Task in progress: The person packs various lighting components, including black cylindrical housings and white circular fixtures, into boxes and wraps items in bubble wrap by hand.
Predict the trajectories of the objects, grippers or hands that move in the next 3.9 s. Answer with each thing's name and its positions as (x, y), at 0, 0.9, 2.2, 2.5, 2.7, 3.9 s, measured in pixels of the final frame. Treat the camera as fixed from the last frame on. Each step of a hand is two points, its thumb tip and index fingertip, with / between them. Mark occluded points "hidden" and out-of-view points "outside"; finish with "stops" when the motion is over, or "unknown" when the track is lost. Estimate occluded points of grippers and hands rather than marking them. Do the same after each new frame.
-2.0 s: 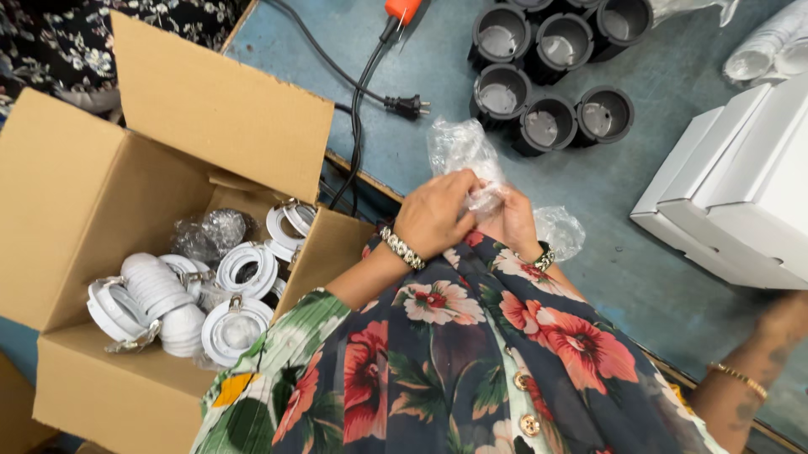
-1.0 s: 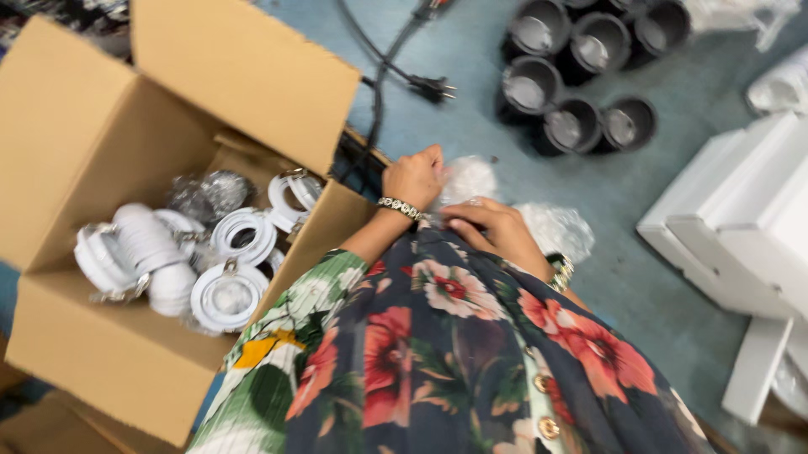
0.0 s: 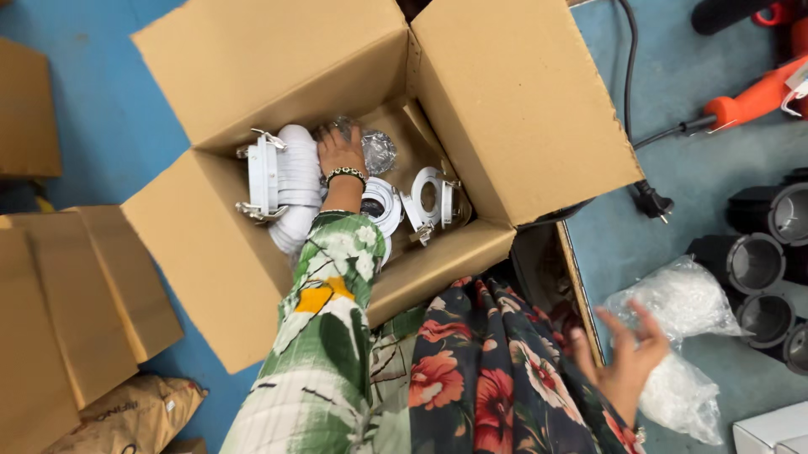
black cylindrical housing: (377, 151) (377, 151) (377, 131) (419, 142) (531, 239) (755, 362)
crumpled clear plastic bag: (341, 129) (390, 153) (600, 340) (592, 348) (556, 299) (685, 384)
clear plastic bag: (377, 151) hidden (379, 129) (419, 139) (537, 241) (768, 359)
left hand: (359, 164)/(351, 126) (361, 120)/(367, 135) (403, 154)/(385, 143) (408, 140)/(408, 145) (513, 235)/(527, 215) (671, 288)/(674, 294)
right hand: (576, 332)/(599, 314) (539, 298)/(545, 281) (623, 327)/(594, 310) (613, 317)/(594, 303) (578, 292)/(576, 235) (745, 389)/(771, 335)

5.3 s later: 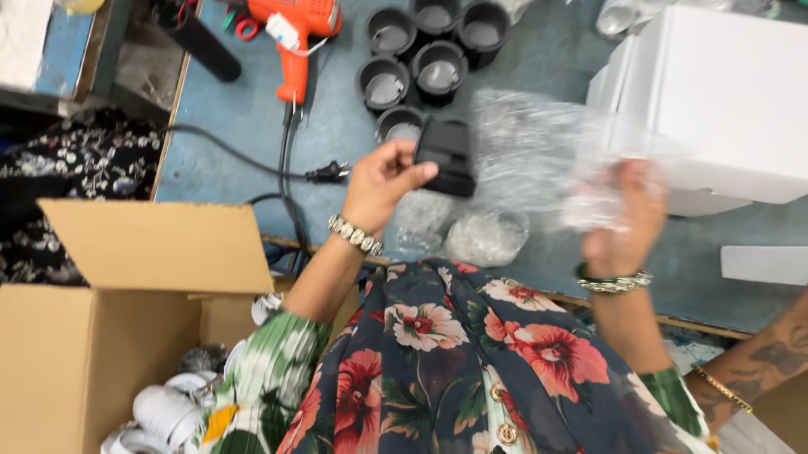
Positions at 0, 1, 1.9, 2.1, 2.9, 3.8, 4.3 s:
black cylindrical housing: (444, 156) (563, 134) stops
black cylindrical housing: hidden hidden (230, 384) (221, 391) (254, 331) (325, 267) (426, 259)
black cylindrical housing: hidden hidden hidden hidden hidden (315, 319) (365, 258)
crumpled clear plastic bag: (593, 208) (603, 157) (403, 371) (414, 370) (383, 366) (452, 310) (495, 308)
clear plastic bag: (549, 151) (531, 173) (349, 385) (359, 375) (332, 374) (407, 326) (489, 313)
clear plastic bag: hidden hidden (229, 385) (221, 391) (254, 331) (324, 253) (428, 258)
clear plastic bag: hidden hidden hidden hidden hidden (314, 321) (364, 257)
left hand: (428, 170)/(428, 154) (337, 156)/(328, 140) (265, 344)/(251, 365) (261, 347)/(250, 363) (264, 344)/(266, 346) (286, 307)/(287, 301) (402, 271)/(399, 266)
right hand: (635, 164)/(627, 170) (604, 168)/(599, 133) (424, 344)/(410, 341) (434, 348)/(420, 342) (407, 342)/(389, 342) (452, 291)/(430, 248) (504, 284)/(501, 243)

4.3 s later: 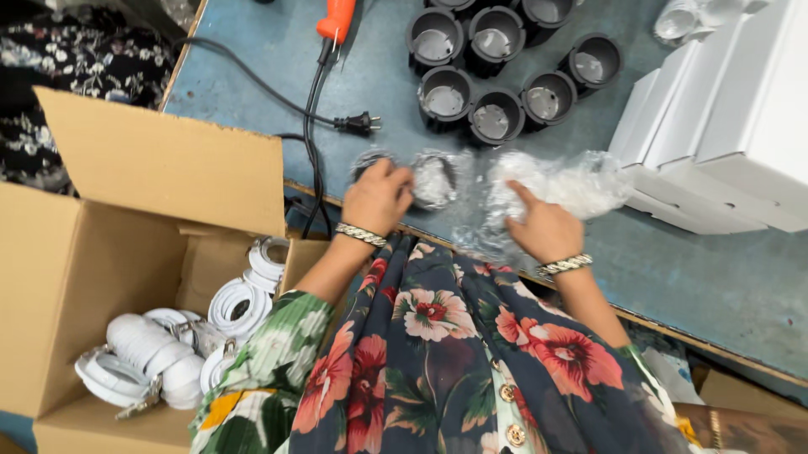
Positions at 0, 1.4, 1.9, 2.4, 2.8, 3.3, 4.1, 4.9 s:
black cylindrical housing: (434, 179) (490, 173) (472, 196) (461, 205) (440, 165) (460, 206) (458, 166) (398, 45)
black cylindrical housing: (372, 170) hidden (409, 176) stops
clear plastic bag: (490, 240) (496, 238) (496, 238) (496, 238) (496, 238) (498, 253) (482, 239) (636, 227)
clear plastic bag: (437, 179) (488, 179) (470, 190) (450, 216) (412, 167) (442, 214) (460, 177) (658, 170)
clear plastic bag: (372, 168) hidden (410, 175) stops
left hand: (408, 188)/(406, 182) (455, 172)/(457, 175) (438, 209)/(451, 196) (454, 234)/(446, 218) (418, 178)/(413, 169) (436, 232)/(433, 211) (421, 188)/(419, 177) (413, 74)/(406, 61)
right hand: (507, 222)/(511, 182) (504, 192)/(504, 184) (492, 204)/(492, 193) (465, 237)/(462, 224) (515, 214)/(530, 179) (500, 207)/(491, 191) (499, 206)/(493, 202) (720, 217)/(704, 197)

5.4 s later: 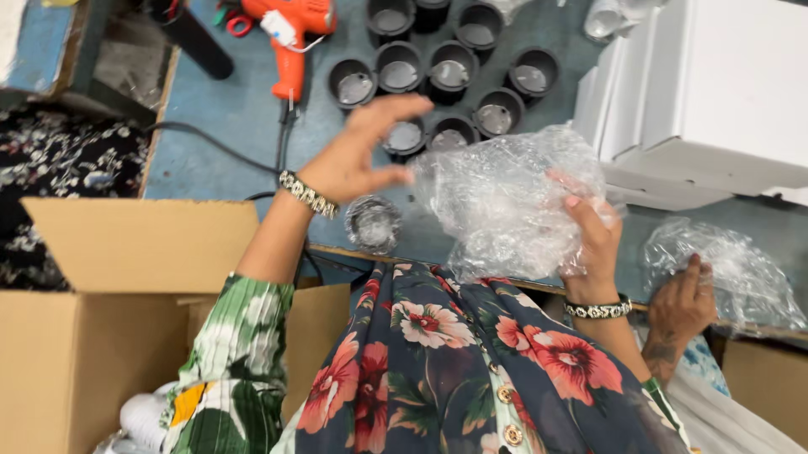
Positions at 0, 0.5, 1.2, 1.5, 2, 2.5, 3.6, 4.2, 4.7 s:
clear plastic bag: (511, 246) (429, 276) (376, 281) (445, 244) (439, 163) hidden hidden hidden hidden
clear plastic bag: (511, 189) (416, 211) (404, 179) (407, 161) (427, 148) (407, 197) (545, 135) (537, 151) (538, 168)
left hand: (408, 177)/(416, 103) (350, 182)/(355, 167) (378, 156)/(375, 143) (417, 210)/(426, 189) (453, 236)/(451, 220) (381, 198)/(379, 186) (347, 225)/(343, 210) (376, 236)/(377, 216) (379, 213)/(372, 207)
right hand: (571, 202)/(561, 175) (485, 261)/(450, 216) (423, 279)/(397, 224) (447, 187)/(426, 170) (443, 166)/(448, 143) (413, 234)/(394, 204) (537, 178)/(537, 167) (541, 186)/(535, 173) (541, 210)/(534, 200)

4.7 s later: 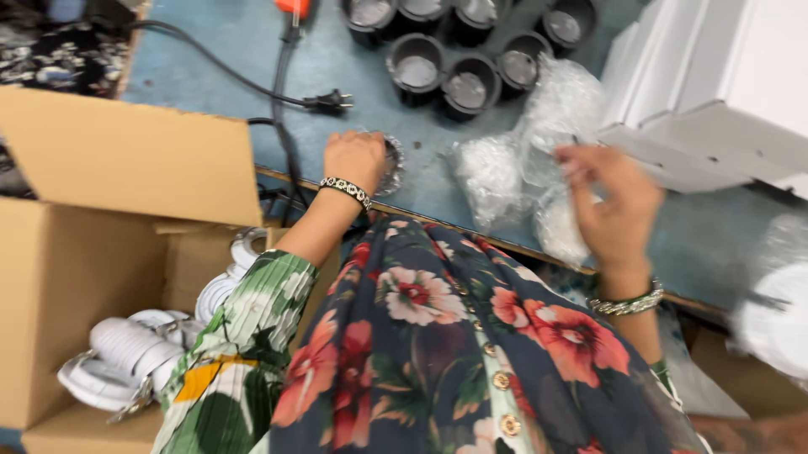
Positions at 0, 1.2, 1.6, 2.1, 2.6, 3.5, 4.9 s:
black cylindrical housing: (381, 160) (409, 174) (435, 155) (409, 159) (382, 115) outside hidden
clear plastic bag: (381, 160) (388, 168) (417, 169) (397, 171) (538, 122) (565, 213) (439, 258)
white ring fixture with spring clips: (98, 385) (98, 385) (98, 385) (98, 385) (98, 385) hidden (142, 417)
left hand: (381, 153)/(375, 146) (372, 200)/(366, 189) (396, 200)/(396, 180) (384, 182)/(392, 177) (350, 139)/(354, 136) outside (202, 385)/(154, 398)
right hand: (571, 162)/(564, 149) (445, 147)/(423, 145) (480, 133)/(451, 132) (471, 149)/(445, 133) (658, 99)/(627, 82) (671, 170)/(611, 155) (414, 227)/(408, 223)

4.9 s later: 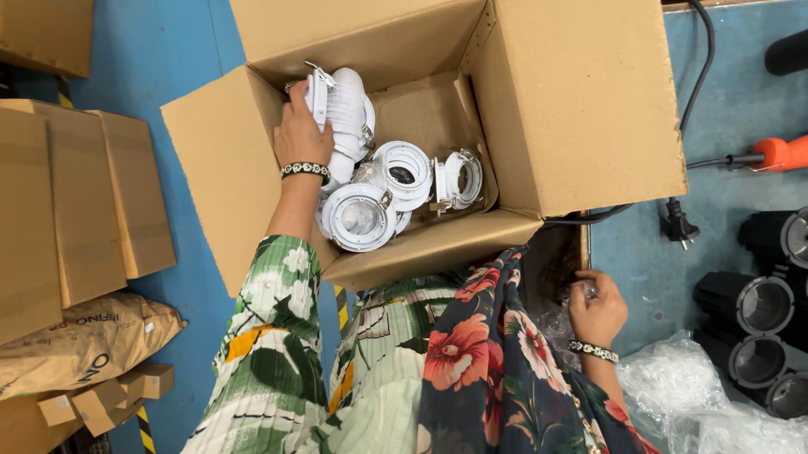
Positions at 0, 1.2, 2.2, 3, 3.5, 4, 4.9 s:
clear plastic bag: (558, 315) (567, 307) (578, 301) (572, 303) (564, 298) (563, 300) (568, 296)
white ring fixture with spring clips: (317, 98) (420, 100) (457, 97) stops
stack of white diffuser domes: (345, 124) (345, 124) (375, 97) (386, 142) (382, 152) (382, 152) (392, 150)
left hand: (328, 123)/(303, 80) (436, 74)/(405, 78) (395, 123)/(362, 54) (356, 181)/(404, 124) (328, 198)/(398, 133) (334, 196)/(391, 132) (335, 183)/(401, 125)

